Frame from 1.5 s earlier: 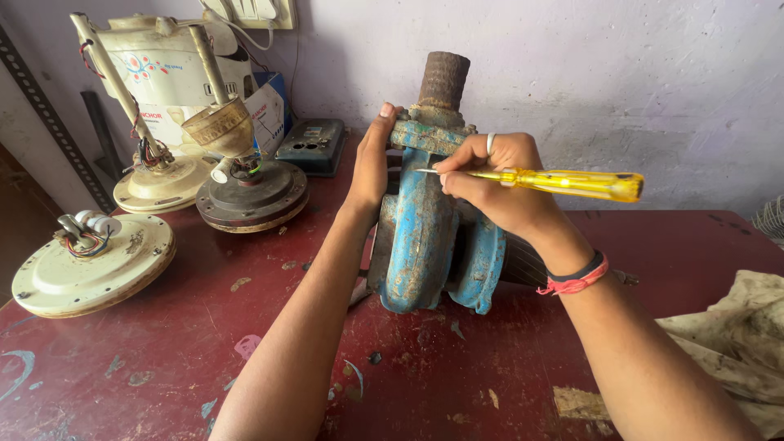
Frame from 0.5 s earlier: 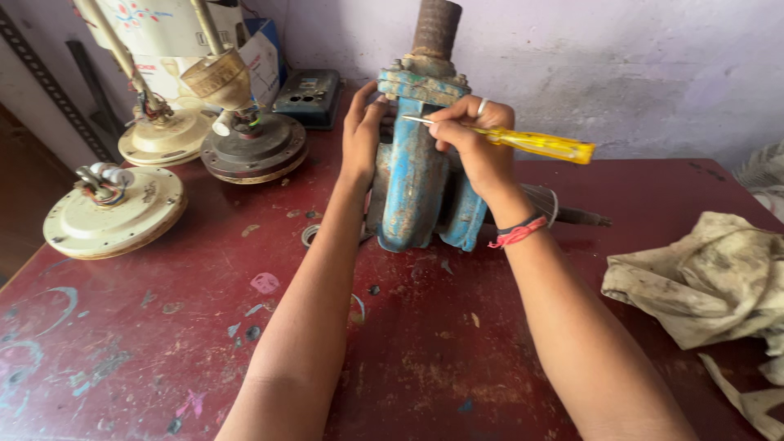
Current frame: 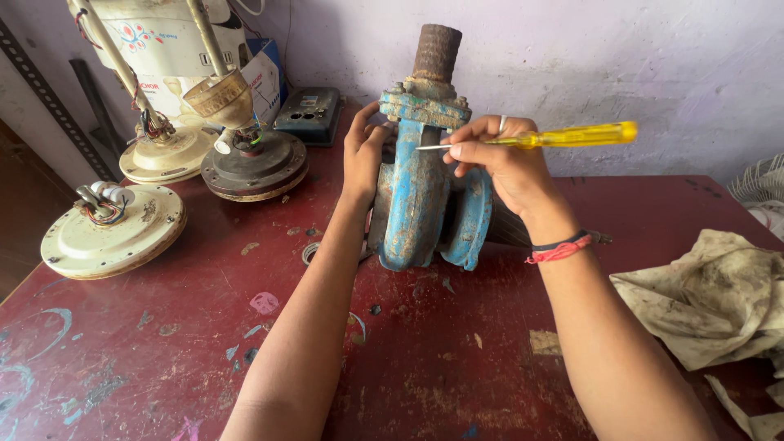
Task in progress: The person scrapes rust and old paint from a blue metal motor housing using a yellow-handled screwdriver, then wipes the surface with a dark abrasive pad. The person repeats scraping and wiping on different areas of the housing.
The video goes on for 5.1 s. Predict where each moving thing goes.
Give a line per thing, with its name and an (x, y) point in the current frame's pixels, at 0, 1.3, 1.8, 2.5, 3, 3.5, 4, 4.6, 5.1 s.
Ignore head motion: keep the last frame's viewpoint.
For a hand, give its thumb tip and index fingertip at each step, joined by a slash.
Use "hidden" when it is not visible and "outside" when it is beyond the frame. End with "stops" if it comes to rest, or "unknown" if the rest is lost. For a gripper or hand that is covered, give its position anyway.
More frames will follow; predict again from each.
yellow-handled screwdriver: (537, 140) (553, 128) (546, 39) (534, 79) (496, 105) (494, 109) (495, 100) (501, 100) (502, 103)
left hand: (384, 126)/(382, 103) (424, 121)/(394, 60) (424, 54)/(397, 15) (421, 70)/(395, 33) (421, 81)/(398, 46) (408, 85)/(399, 45) (408, 79)/(399, 42) (409, 77)/(401, 44) (399, 77)/(403, 40)
right hand: (459, 147)/(457, 144) (467, 131)/(464, 125) (455, 50)/(449, 51) (448, 70)/(447, 63) (435, 72)/(441, 57) (434, 63)/(440, 44) (438, 66)/(442, 51) stops

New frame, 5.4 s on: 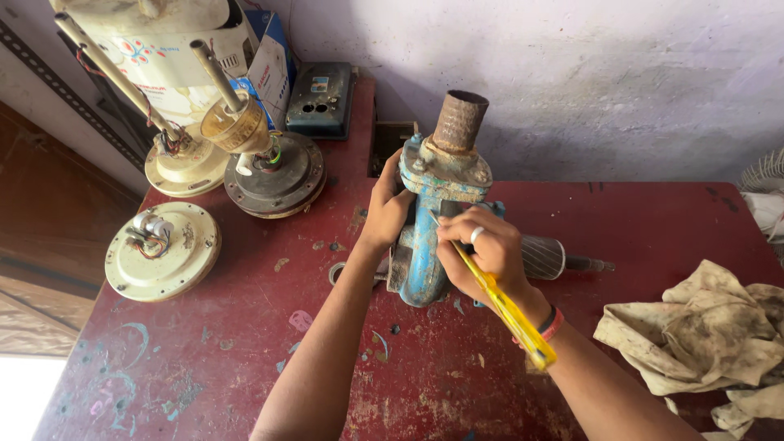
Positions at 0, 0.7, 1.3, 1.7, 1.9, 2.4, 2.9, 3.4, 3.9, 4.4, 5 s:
yellow-handled screwdriver: (491, 288) (537, 279) (358, 206) (342, 203) (350, 197) (348, 195) (351, 189) (338, 186) (331, 171) (352, 165) (352, 165)
left hand: (417, 185)/(412, 144) (390, 212)/(379, 166) (380, 206)/(386, 202) (368, 198)/(360, 197) (392, 203)/(369, 193) (375, 184)/(369, 190) (379, 183)/(365, 183) (374, 181)/(355, 181) (375, 179)/(357, 172) (394, 183)/(375, 166) (382, 182)/(383, 182)
right hand: (437, 228)/(441, 229) (464, 226)/(466, 227) (504, 185)/(501, 197) (459, 214)/(465, 226) stops

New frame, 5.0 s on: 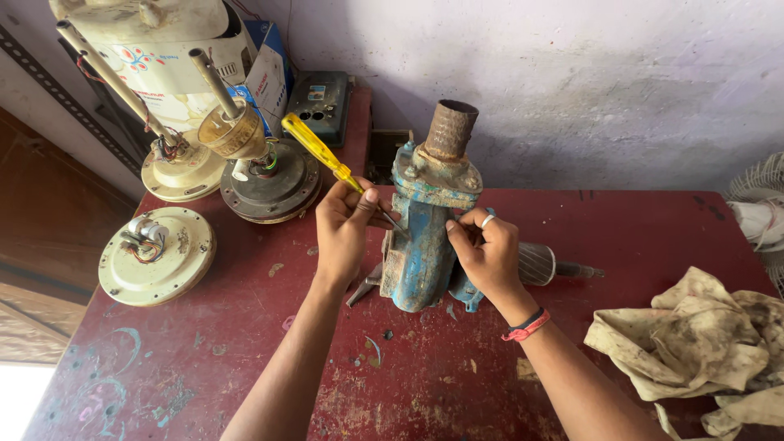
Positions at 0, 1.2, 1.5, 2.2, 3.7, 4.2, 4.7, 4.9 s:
yellow-handled screwdriver: (343, 173) (467, 198) (481, 170) (467, 160) (455, 161) (486, 166) (494, 171) (502, 169)
left hand: (373, 189)/(374, 189) (448, 246)/(453, 207) (430, 277)/(384, 194) (431, 283)/(396, 216) (432, 282)/(399, 217) (315, 245)/(315, 225) (363, 250)/(354, 211) (435, 266)/(394, 183)
right hand: (450, 221)/(456, 232) (441, 227)/(435, 216) (458, 189)/(456, 195) (425, 204)/(443, 186) (414, 209)/(429, 194) (442, 209)/(459, 199) (453, 205)/(470, 193) (454, 206)/(470, 195)

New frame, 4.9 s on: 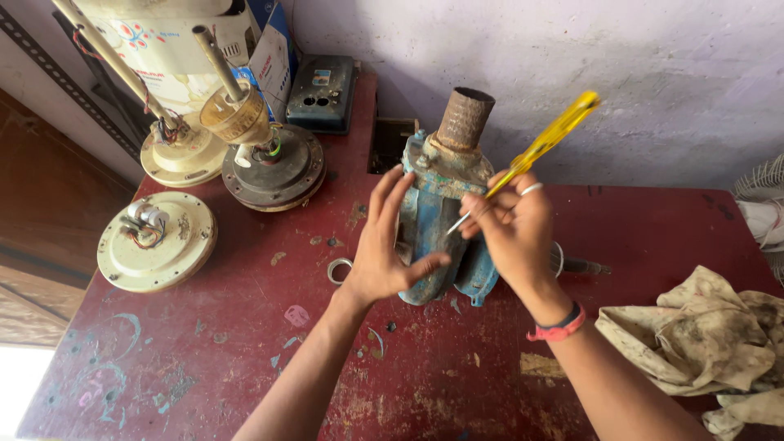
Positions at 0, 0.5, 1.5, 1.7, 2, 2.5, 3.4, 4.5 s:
yellow-handled screwdriver: (522, 163) (528, 164) (527, 169) (513, 171) (523, 166) (532, 162) (504, 177) (459, 344)
dark abrasive pad: (357, 279) (357, 279) (357, 279) (357, 279) (357, 279) (357, 279) (357, 279) (342, 222)
left hand: (447, 261)/(407, 174) (445, 271)/(419, 193) (444, 266)/(418, 194) (444, 266)/(417, 193) (444, 267)/(417, 194) (444, 266)/(419, 207) (440, 271)/(416, 233) (326, 238)/(321, 238)
right hand: (469, 200)/(485, 189) (472, 201)/(493, 189) (470, 205)/(488, 196) (464, 209)/(482, 197) (467, 204)/(486, 193) (472, 199)/(494, 189) (460, 210)/(476, 196) (469, 358)/(474, 352)

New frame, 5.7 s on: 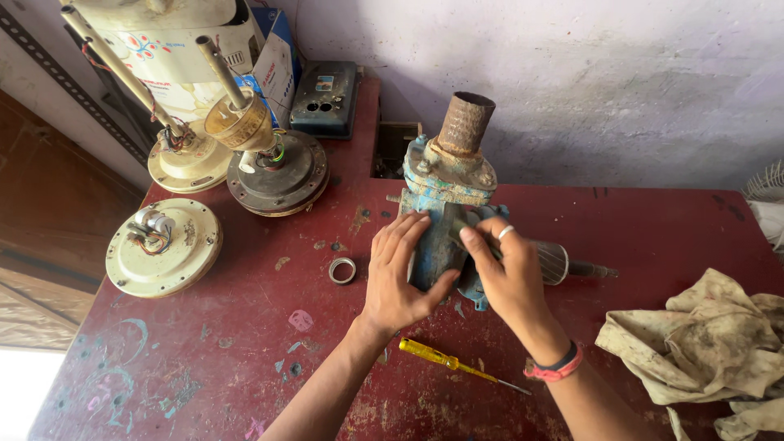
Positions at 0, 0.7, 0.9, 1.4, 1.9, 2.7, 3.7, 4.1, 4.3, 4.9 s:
dark abrasive pad: (467, 229) (458, 215) (453, 259) (458, 214) (459, 235) (461, 245) (452, 264) (444, 246) (451, 237) (457, 211)
left hand: (452, 274)/(425, 217) (451, 281)/(424, 220) (448, 280)/(426, 219) (450, 285)/(423, 220) (450, 282)/(423, 217) (449, 284)/(422, 218) (440, 284)/(422, 220) stops
right hand: (466, 237)/(470, 243) (444, 242)/(462, 268) (443, 239)/(455, 262) (447, 233)/(464, 264) (453, 240)/(466, 270) (452, 243)/(462, 274) (439, 243)/(448, 270) (427, 244)/(444, 271) (435, 237)/(451, 263) (439, 231)/(457, 263)

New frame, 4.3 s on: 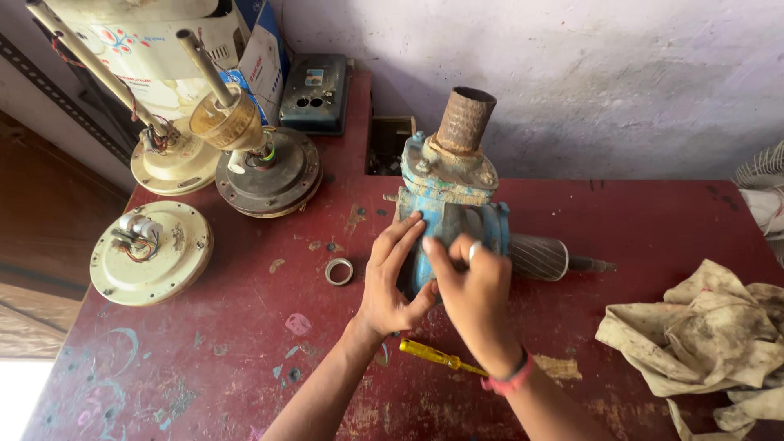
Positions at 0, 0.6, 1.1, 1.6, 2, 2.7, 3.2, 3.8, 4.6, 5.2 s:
dark abrasive pad: (450, 239) (454, 213) (457, 244) (459, 234) (467, 219) (459, 212) (460, 212) (460, 210) (456, 209) (446, 249)
right hand: (432, 239)/(449, 265) (436, 233)/(456, 265) (442, 237)/(458, 267) (450, 238)/(463, 271) (453, 241)/(464, 276) (449, 218)/(464, 254) (451, 214)/(465, 247) (453, 225)/(461, 258) (450, 222)/(462, 254) (424, 238)/(449, 264)

